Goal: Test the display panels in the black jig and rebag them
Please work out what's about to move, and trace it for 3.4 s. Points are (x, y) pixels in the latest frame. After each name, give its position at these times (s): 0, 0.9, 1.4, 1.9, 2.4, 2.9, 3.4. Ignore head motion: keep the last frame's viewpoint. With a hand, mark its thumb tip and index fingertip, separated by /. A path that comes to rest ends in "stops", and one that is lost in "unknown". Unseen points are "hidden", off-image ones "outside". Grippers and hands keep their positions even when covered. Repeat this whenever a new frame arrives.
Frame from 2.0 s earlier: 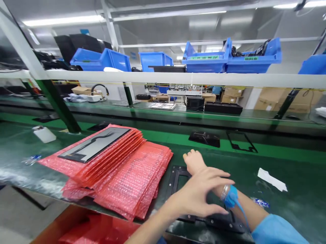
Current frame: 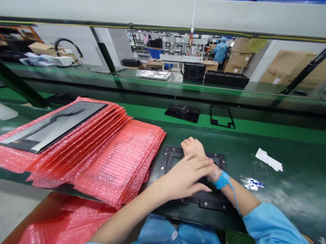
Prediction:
display panel with ribbon cable: hidden hidden (120, 166) (120, 166) (120, 166) (126, 162) hidden
red bubble wrap bag: (122, 159) (127, 159) (119, 155) outside outside stops
thin black plastic frame: (222, 117) (208, 116) (200, 172) (194, 182) (196, 180) stops
left hand: (209, 190)/(214, 171) (117, 153)/(115, 148) (95, 161)/(91, 158) outside (78, 221)/(76, 219) (123, 147)/(117, 142) unknown
right hand: (181, 148)/(182, 147) (207, 122)/(210, 119) (232, 197)/(218, 186) (228, 201)/(211, 190) (228, 201)/(212, 187) (222, 206)/(212, 192) (213, 198)/(205, 194)

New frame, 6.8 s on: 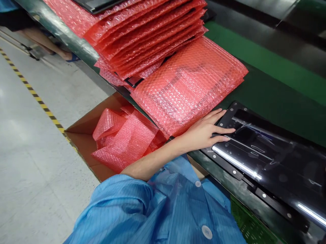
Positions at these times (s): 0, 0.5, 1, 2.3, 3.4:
display panel with ribbon cable: (275, 166) (265, 164) (256, 152) (298, 163) (310, 164)
left hand: (228, 140)/(234, 133) (227, 136)/(232, 130) (294, 220)/(295, 198) (280, 95)/(264, 100) (295, 99)/(260, 114)

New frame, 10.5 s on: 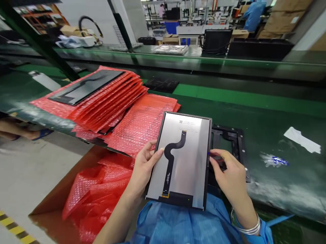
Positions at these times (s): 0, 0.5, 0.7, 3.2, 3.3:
display panel with ribbon cable: (181, 160) (186, 152) (178, 144) (199, 144) (199, 143)
left hand: (168, 150)/(161, 145) (179, 146)/(168, 139) (167, 137)/(158, 132) (180, 147)/(185, 139) (180, 147)/(185, 140)
right hand: (214, 156)/(210, 155) (218, 153)/(215, 156) (249, 151)/(246, 155) unknown

